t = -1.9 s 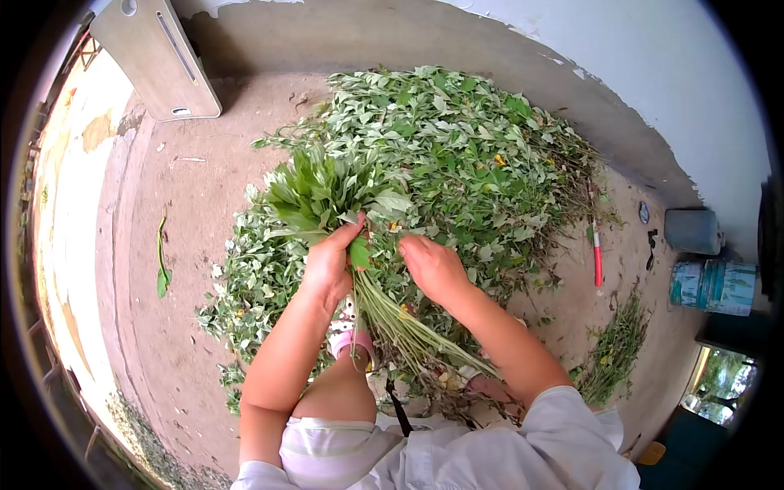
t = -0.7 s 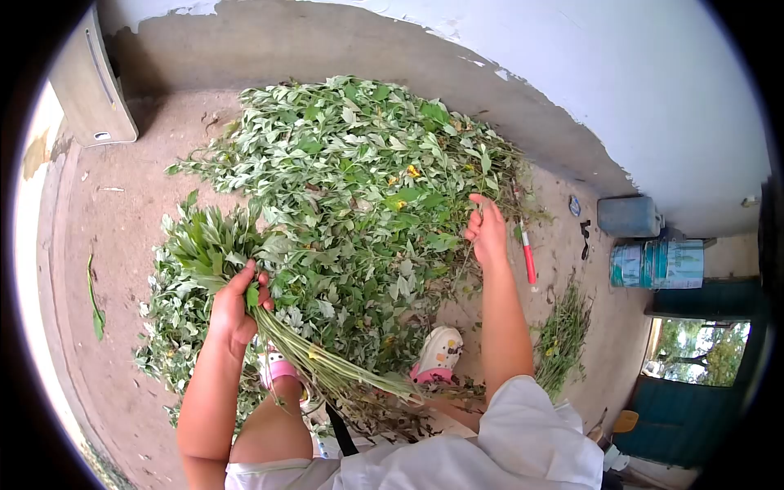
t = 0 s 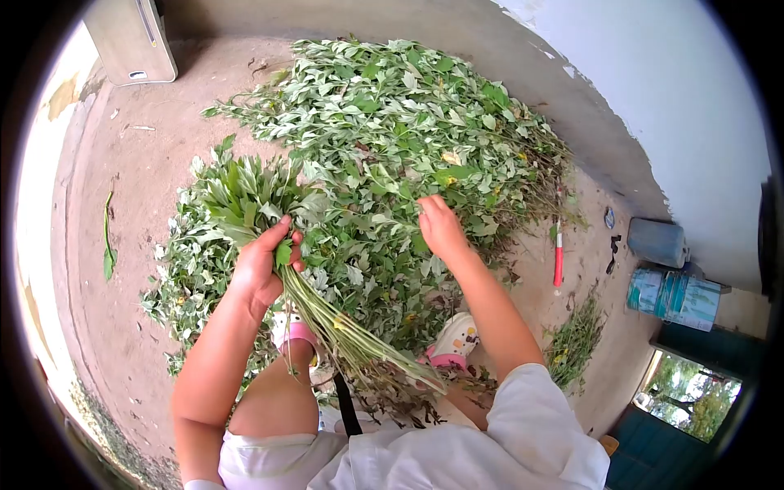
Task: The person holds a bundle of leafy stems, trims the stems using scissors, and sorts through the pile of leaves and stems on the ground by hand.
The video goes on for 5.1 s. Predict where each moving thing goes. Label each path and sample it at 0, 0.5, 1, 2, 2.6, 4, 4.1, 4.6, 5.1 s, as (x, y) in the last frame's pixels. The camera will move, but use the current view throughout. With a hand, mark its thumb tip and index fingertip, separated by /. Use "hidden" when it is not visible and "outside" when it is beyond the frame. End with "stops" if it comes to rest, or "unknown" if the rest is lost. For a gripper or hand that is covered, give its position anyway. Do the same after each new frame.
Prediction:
bundle of leafy stems: (287, 269) (291, 268) (292, 270) (304, 292) (287, 279) (257, 287) (250, 294) (266, 287) (270, 282)
single leafy stem: (419, 203) (390, 197) (319, 240) (361, 277) (347, 268) hidden hidden hidden hidden
left hand: (285, 217)/(291, 225) (291, 214)/(297, 226) (299, 223)/(308, 219) (305, 251)/(310, 248) (277, 229)/(283, 233) (238, 240)/(255, 243) (225, 242)/(242, 242) (251, 244)/(261, 255) (259, 237)/(267, 248)
right hand: (423, 214)/(422, 204) (397, 196)/(405, 185) (324, 257)/(323, 243) (389, 289)/(401, 281) (373, 275)/(384, 262) (466, 229)/(460, 232) (492, 212)/(494, 196) (514, 171)/(525, 154) (525, 197)/(534, 197)

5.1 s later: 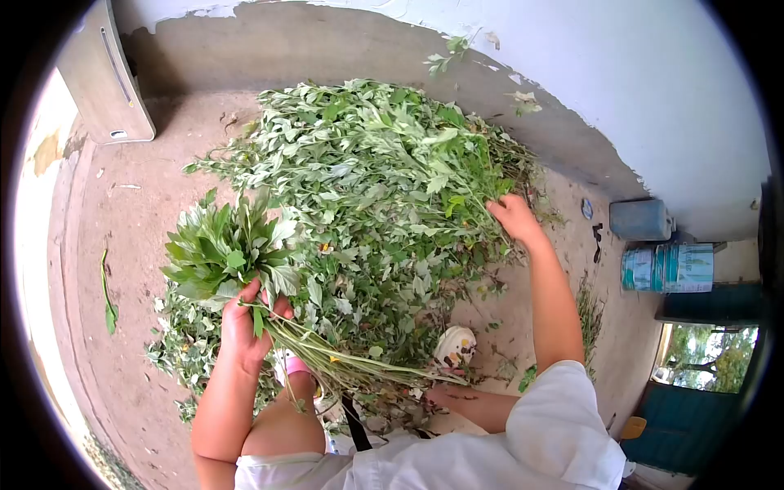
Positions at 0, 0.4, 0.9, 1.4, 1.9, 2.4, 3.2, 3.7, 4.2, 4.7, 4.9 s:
bundle of leafy stems: (263, 316) (263, 314) (263, 315) (253, 316) (252, 317) (262, 315) (265, 310) (262, 309) (262, 310) (266, 310) (289, 312)
long leafy stalk: hidden hidden hidden hidden hidden hidden (524, 191) (509, 168) (479, 204) (452, 185) (416, 216)
left hand: (249, 278)/(257, 287) (249, 276)/(256, 290) (251, 275)/(258, 287) (239, 277)/(248, 296) (236, 279)/(244, 294) (243, 273)/(252, 278) (248, 270)/(254, 285) (248, 271)/(255, 283) (248, 271)/(254, 288) (253, 267)/(260, 279) (273, 268)/(287, 267)
right hand: (488, 207)/(497, 205) (491, 203)/(497, 196) (438, 242)/(433, 242) (429, 188)/(428, 176) (395, 212)/(399, 212) (473, 225)/(477, 218) (509, 198)/(513, 200) (517, 176)/(510, 177) (484, 216)/(481, 214) (458, 193)/(466, 184) (420, 237)/(428, 215)

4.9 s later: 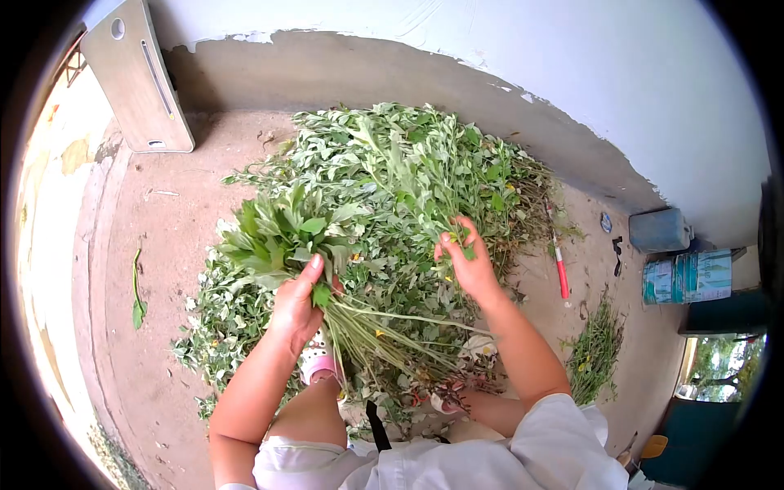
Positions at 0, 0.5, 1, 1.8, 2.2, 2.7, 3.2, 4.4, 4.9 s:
bundle of leafy stems: (326, 296) (320, 379) (369, 489) (347, 462) (341, 469) (345, 456) (338, 429) (366, 449) (323, 453)
long leafy stalk: (439, 220) (446, 324) (423, 448) (414, 437) (393, 440) (391, 432) (408, 406) (448, 403) (428, 406)
left hand: (316, 256)/(327, 259) (326, 341)/(318, 316) (406, 483)/(376, 433) (358, 441)/(365, 407) (360, 462)/(352, 413) (364, 430)/(357, 401) (338, 396)/(324, 366) (378, 439)/(376, 412) (342, 428)/(325, 390)
right hand: (442, 238)/(450, 220) (460, 346)/(440, 328) (429, 461)/(438, 440) (429, 459)/(408, 418) (389, 446)/(397, 413) (404, 444)/(409, 426) (433, 405)/(447, 402) (447, 395)/(461, 395) (493, 356)/(498, 332)

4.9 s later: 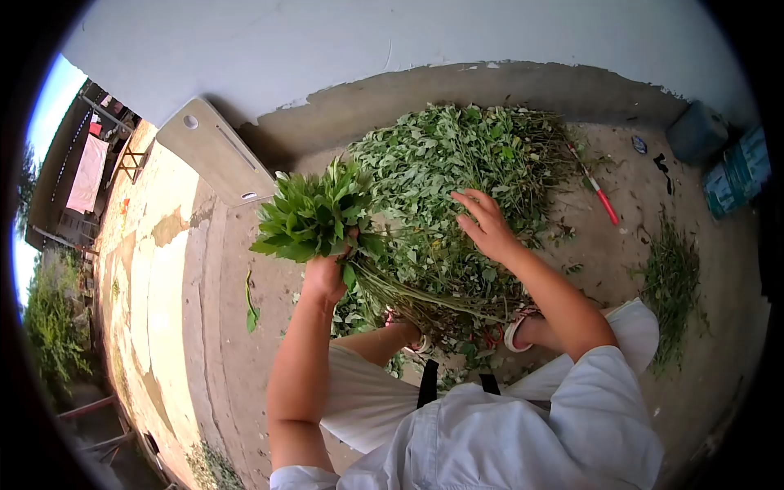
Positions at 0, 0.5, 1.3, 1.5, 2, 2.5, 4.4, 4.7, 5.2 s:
bundle of leafy stems: (345, 265) (346, 259) (326, 256) (320, 255) (315, 255) (310, 256) hidden (343, 230) (337, 287)
long leafy stalk: (404, 233) (403, 240) (400, 241) (401, 251) (390, 230) (397, 232) hidden hidden hidden
left hand: (349, 232)/(344, 220) (348, 227)/(344, 218) (325, 227)/(321, 215) (320, 226)/(315, 213) (307, 224)/(308, 215) (304, 226)/(306, 218) unknown
right hand: (460, 214)/(462, 200) (420, 251)/(426, 243) (441, 254)/(430, 233) (432, 263)/(432, 258) (455, 242)/(451, 218) (444, 238)/(454, 239) unknown

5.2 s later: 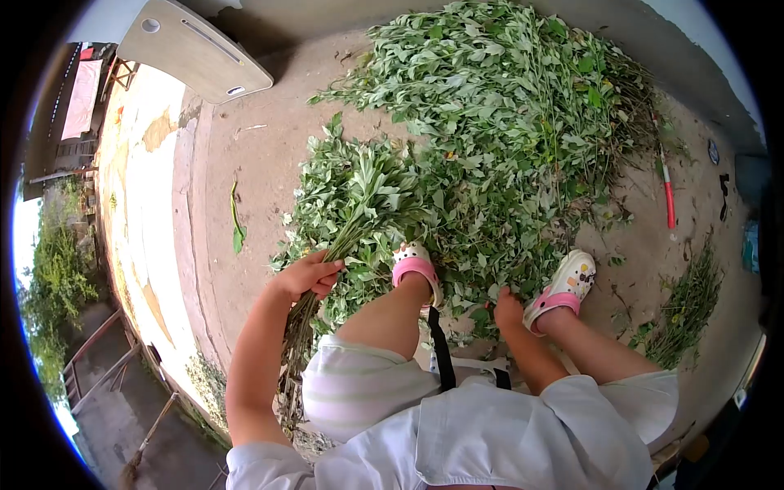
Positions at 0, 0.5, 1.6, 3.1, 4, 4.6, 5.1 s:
bundle of leafy stems: (331, 255) (316, 265) (317, 270) (312, 282) (323, 277) (321, 304) (280, 329)
orange-handled scissors: (500, 298) (468, 324) (376, 270) (386, 291) (397, 286) (402, 286) (427, 314)
left hand: (341, 263)/(336, 266) (331, 267)/(335, 268) (334, 276)/(334, 280) (323, 298)/(323, 303) (337, 291)/(335, 296) (353, 310)/(347, 315) (326, 328)/(337, 323)
right hand: (501, 303)/(508, 292) (447, 317)/(451, 299) (375, 256)/(381, 252) (400, 296)/(379, 266) (403, 270)/(388, 281) (402, 292)/(387, 280) (410, 321)/(417, 321)

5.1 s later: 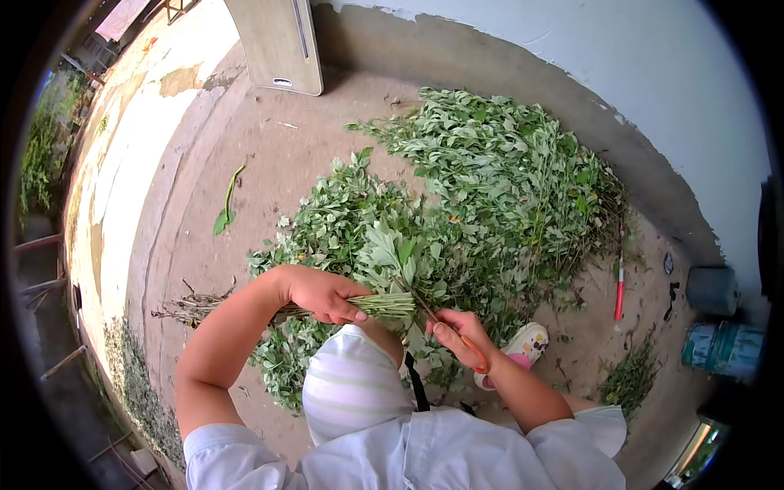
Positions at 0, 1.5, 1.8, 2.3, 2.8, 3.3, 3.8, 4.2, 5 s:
bundle of leafy stems: (306, 306) (325, 335) (354, 370) (336, 349) (453, 415) (389, 358) (366, 348) (659, 368) (634, 424)
orange-handled scissors: (443, 325) (448, 341) stops
small leafy sprig: (394, 255) (469, 263) (559, 301) (614, 291) (473, 284) (523, 274) hidden hidden hidden
left hand: (362, 315)/(364, 316) (420, 354)/(400, 330) (449, 375)/(417, 358) (418, 361)/(383, 350) (465, 441)/(469, 416) (408, 369)/(388, 361) (433, 367)/(435, 369) (597, 461)/(606, 454) unknown
right hand: (439, 323)/(435, 329) (491, 301)/(483, 267) (543, 313)/(546, 332) (602, 311)/(600, 325) (467, 300)/(477, 318) (548, 297)/(541, 304) (489, 305)/(456, 296) (654, 396)/(651, 376) (599, 447)/(614, 447)

